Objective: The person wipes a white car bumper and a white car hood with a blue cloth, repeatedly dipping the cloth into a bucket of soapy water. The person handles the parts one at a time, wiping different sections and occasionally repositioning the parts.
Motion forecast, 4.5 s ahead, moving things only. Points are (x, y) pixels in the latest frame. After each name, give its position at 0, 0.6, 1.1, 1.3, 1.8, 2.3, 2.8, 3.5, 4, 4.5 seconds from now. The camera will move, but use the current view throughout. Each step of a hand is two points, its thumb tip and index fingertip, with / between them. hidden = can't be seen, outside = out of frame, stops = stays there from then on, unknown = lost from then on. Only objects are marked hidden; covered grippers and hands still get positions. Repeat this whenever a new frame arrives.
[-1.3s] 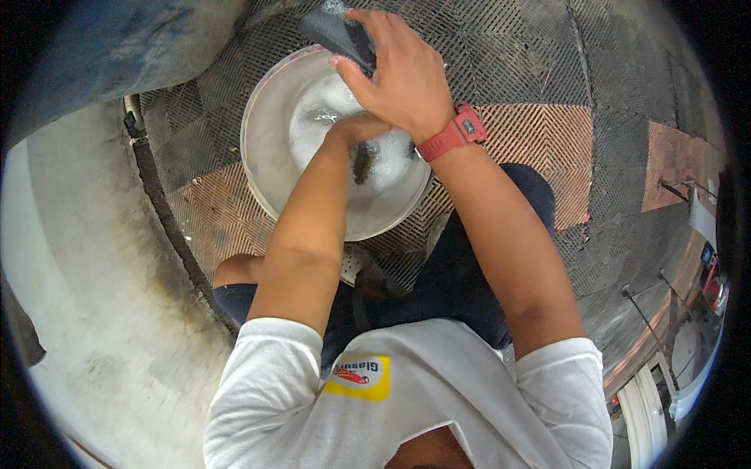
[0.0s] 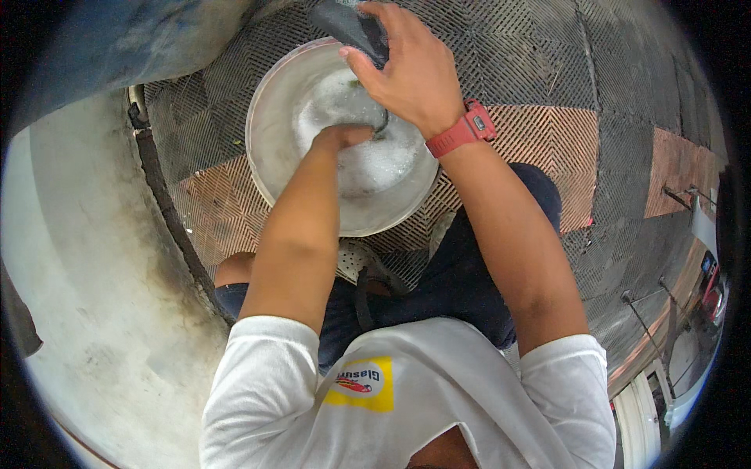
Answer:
dark gray sanding block: (351, 28) (346, 30) (346, 25) (345, 26) (346, 26) (329, 61) (355, 28) (356, 57) (350, 68) (355, 63)
thin yellow sandpaper roll: hidden hidden hidden hidden (343, 122) (315, 129) (338, 116) (316, 109) (326, 108) (320, 111)
thick olive sandpaper roll: hidden hidden (327, 135) (328, 125) (323, 116) (293, 129) hidden hidden hidden hidden
bunch of wet sandpaper scraps: hidden hidden (365, 149) (370, 151) (386, 160) (386, 160) (386, 160) (386, 160) hidden hidden
left hand: (380, 134)/(369, 127) (378, 151)/(369, 155) (348, 117)/(336, 127) (338, 104)/(334, 115) (318, 100)/(338, 107) (276, 122)/(305, 121) (312, 122)/(314, 130) (326, 112)/(316, 99) (332, 113)/(316, 105) (317, 115)/(297, 92)
right hand: (351, 53)/(370, 10) (348, 54)/(368, 12) (347, 50)/(367, 12) (345, 51)/(363, 11) (347, 50)/(369, 6) (345, 91)/(346, 37) (353, 77)/(353, 36) (328, 83)/(329, 42) (328, 93)/(321, 58) (329, 86)/(308, 54)

